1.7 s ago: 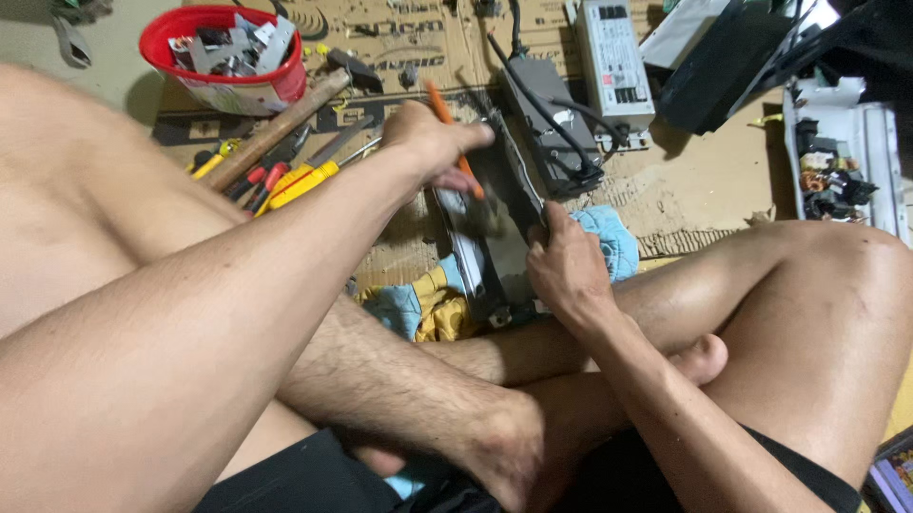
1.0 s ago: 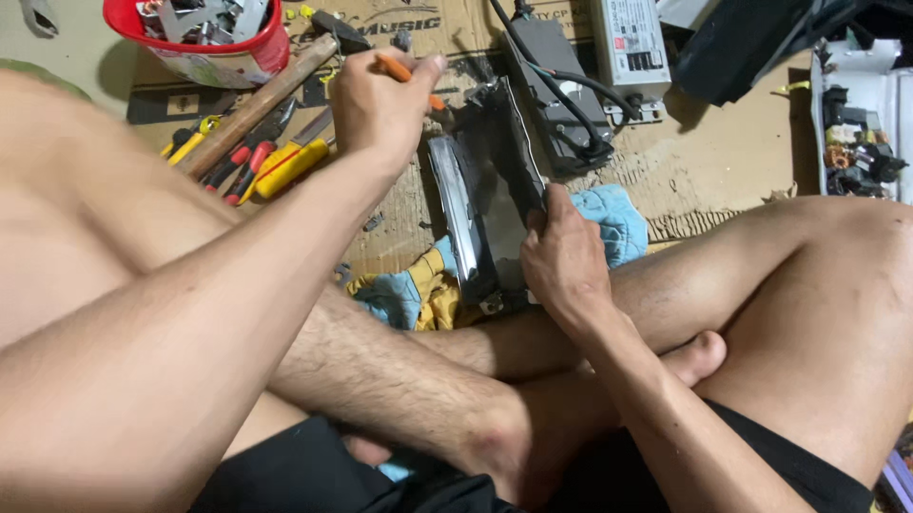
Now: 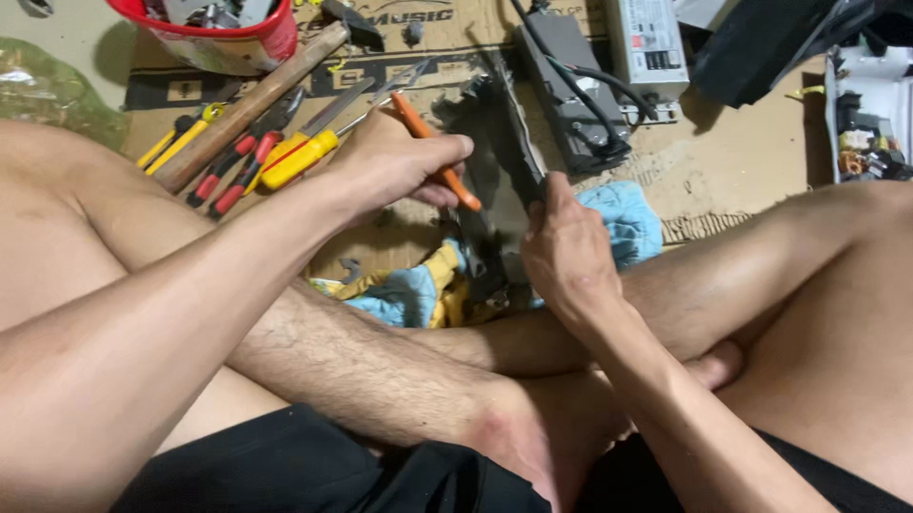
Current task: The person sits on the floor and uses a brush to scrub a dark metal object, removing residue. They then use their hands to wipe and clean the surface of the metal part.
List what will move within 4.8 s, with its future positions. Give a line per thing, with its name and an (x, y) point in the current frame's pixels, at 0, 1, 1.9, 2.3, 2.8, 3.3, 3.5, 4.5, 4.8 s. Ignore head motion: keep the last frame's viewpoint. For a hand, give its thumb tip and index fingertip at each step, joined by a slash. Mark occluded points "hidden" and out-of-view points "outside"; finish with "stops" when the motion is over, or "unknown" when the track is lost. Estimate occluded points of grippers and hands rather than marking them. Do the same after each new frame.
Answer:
orange-handled paintbrush: (451, 178) (467, 202) (455, 153) (375, 122) (338, 120) (338, 120) (346, 127) (389, 163) (404, 109)
dark open metal casing: (496, 185) (500, 187) (503, 189) (521, 169) (515, 170) (534, 161) stops
metal scraper tool with amber handle: hidden (294, 186) (294, 186) (302, 192) (311, 198) (371, 153) (388, 136) (341, 124) (349, 105)
left hand: (471, 146)/(463, 172) (489, 155)/(474, 175) (475, 126)/(457, 134) (407, 144)/(384, 82) (319, 242)/(282, 222) (345, 178)/(376, 160) (364, 143)/(365, 139) (382, 155)/(390, 146) (401, 85)/(403, 86)
right hand: (545, 207)/(545, 212) (550, 216)/(550, 213) (551, 214)/(555, 219) (569, 202)/(578, 201) (552, 199)/(555, 195) (582, 187)/(583, 192) (582, 189)/(584, 195) (582, 191)/(588, 189) (580, 190)/(577, 197)

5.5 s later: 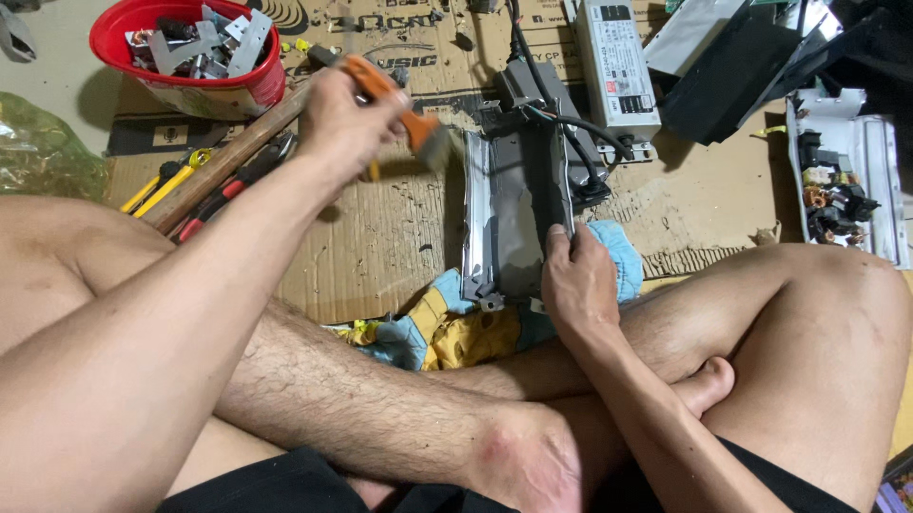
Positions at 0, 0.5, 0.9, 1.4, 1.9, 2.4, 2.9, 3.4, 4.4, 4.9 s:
orange-handled paintbrush: (401, 114) (368, 106) (371, 108) (376, 59) (279, 116) (282, 149) stops
dark open metal casing: (516, 208) (511, 212) (515, 207) (514, 211) (494, 214) (480, 221) (495, 228) (497, 237) (491, 225) (491, 213)
metal scraper tool with amber handle: (371, 154) (344, 147) (354, 153) (357, 80) (224, 149) (321, 186) (427, 227) (421, 214) (409, 190) (413, 197)
left hand: (400, 98)/(393, 93) (368, 93)/(360, 87) (378, 102)/(367, 92) (380, 65)/(374, 48) (251, 113)/(206, 107) (354, 196)/(362, 169) (433, 252)/(451, 243) (429, 231)/(446, 231) (420, 215)/(424, 225) (410, 213)/(419, 216)
right hand: (558, 229)/(547, 250) (554, 221)/(545, 246) (565, 217)/(553, 235) (565, 220)/(548, 251) (518, 246)/(545, 209) (496, 230)/(541, 241) (490, 229)/(525, 230) (516, 254)/(542, 226) (530, 235)/(548, 201) (432, 258)/(454, 207)

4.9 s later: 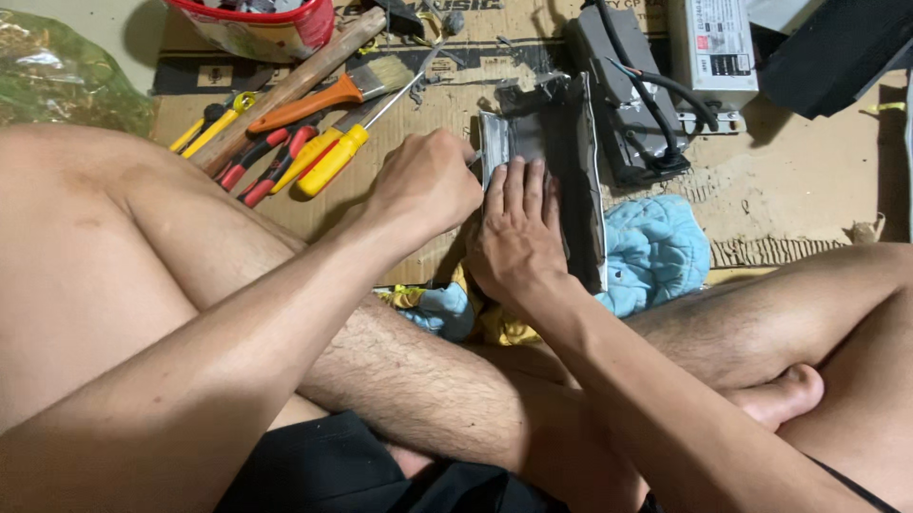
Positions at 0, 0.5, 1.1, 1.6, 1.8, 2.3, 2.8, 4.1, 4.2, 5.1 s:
metal scraper tool with amber handle: (472, 158) hidden hidden hidden hidden hidden hidden hidden hidden (466, 128)
left hand: (463, 177)/(471, 180) (468, 178)/(467, 172) (488, 167)/(480, 163) (496, 181)/(478, 184) (492, 174)/(470, 168) (485, 163)/(475, 161) (482, 162)/(476, 163) (476, 166)/(471, 165) (472, 161)/(471, 163) (461, 140)/(463, 138)
right hand: (477, 227)/(505, 173) (463, 228)/(499, 171) (469, 240)/(488, 190) (460, 241)/(491, 175) (462, 236)/(490, 172) (465, 234)/(491, 183) (481, 239)/(487, 182) (456, 230)/(490, 179) (465, 228)/(499, 180) (475, 228)/(499, 179)

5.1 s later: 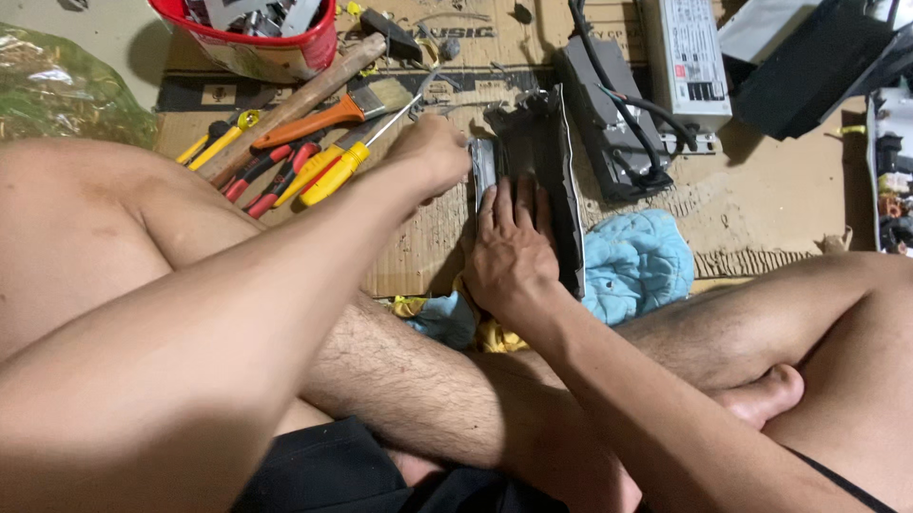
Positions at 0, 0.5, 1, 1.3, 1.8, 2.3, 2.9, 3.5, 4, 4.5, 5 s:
dark open metal casing: (526, 197) (531, 218) (510, 209) stops
left hand: (461, 158)/(462, 156) (470, 218)/(487, 214) (447, 238)/(458, 225) (454, 213)/(451, 209) (459, 240)/(461, 230) (454, 233)/(454, 221) (453, 240)/(461, 215) (451, 224)/(458, 200) (461, 225)/(466, 213) (456, 221)/(463, 211) (458, 229)/(464, 219)
right hand: (472, 242)/(495, 195) (539, 204)/(553, 165) (532, 217)/(538, 165) (534, 211)/(539, 166) (533, 214)/(535, 167) (536, 217)/(536, 168) (530, 220)/(536, 169) (524, 214)/(532, 164) (525, 216)/(527, 174) (527, 216)/(529, 167) (527, 222)/(536, 168)

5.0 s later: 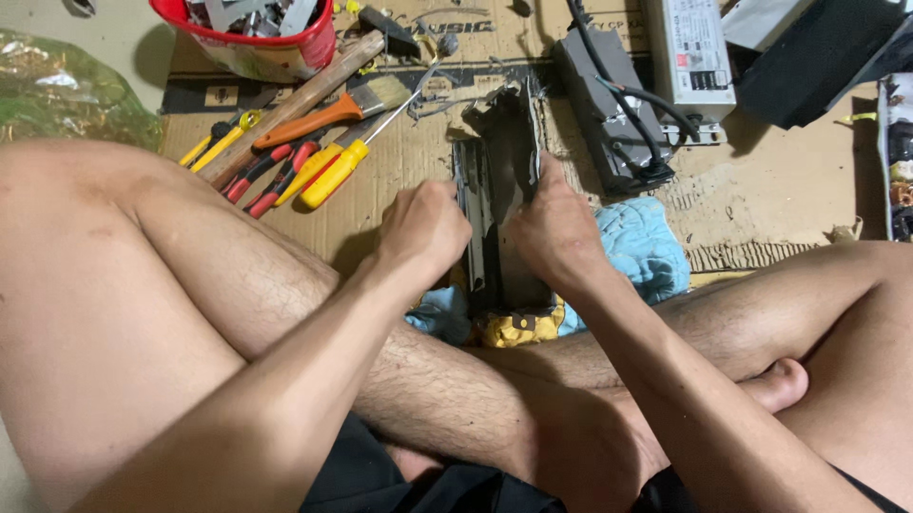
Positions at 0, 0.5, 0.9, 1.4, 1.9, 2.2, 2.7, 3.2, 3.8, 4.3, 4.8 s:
left hand: (453, 223)/(460, 213) (455, 218)/(460, 204) (449, 221)/(458, 204) (455, 222)/(463, 216) (457, 209)/(461, 200) (446, 206)/(457, 202) (447, 199)/(446, 184) (451, 200)/(457, 185) (455, 201)/(459, 189) (459, 192)/(461, 183) (452, 187)/(458, 179)

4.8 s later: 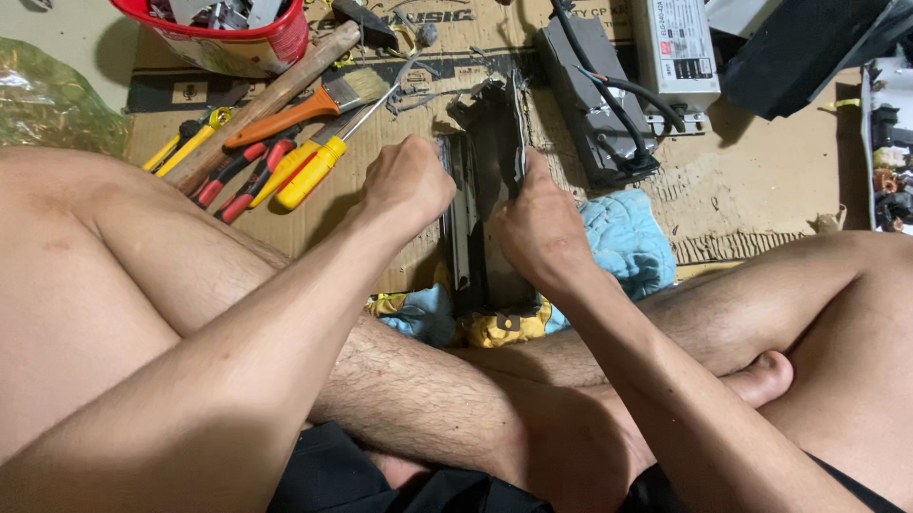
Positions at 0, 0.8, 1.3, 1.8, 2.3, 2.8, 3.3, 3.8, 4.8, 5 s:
dark open metal casing: (488, 197) (488, 204) (492, 199) (500, 205) (517, 207) (520, 207) (515, 216) (523, 209) stops
left hand: (433, 186)/(440, 177) (449, 192)/(440, 200) (465, 215)/(467, 220) (460, 201)/(459, 195) (488, 192)/(490, 224) (497, 194)/(494, 195) (484, 214)/(485, 214) (480, 229)/(489, 215) (455, 223)/(461, 229) (464, 225)/(448, 227)
right hand: (508, 207)/(515, 161) (506, 209)/(507, 168) (507, 210)/(514, 165) (521, 226)/(533, 172) (526, 224)/(558, 163) (512, 210)/(552, 158) (516, 223)/(554, 178) (529, 232)/(537, 221) (466, 237)/(479, 239) (480, 234)/(492, 240)

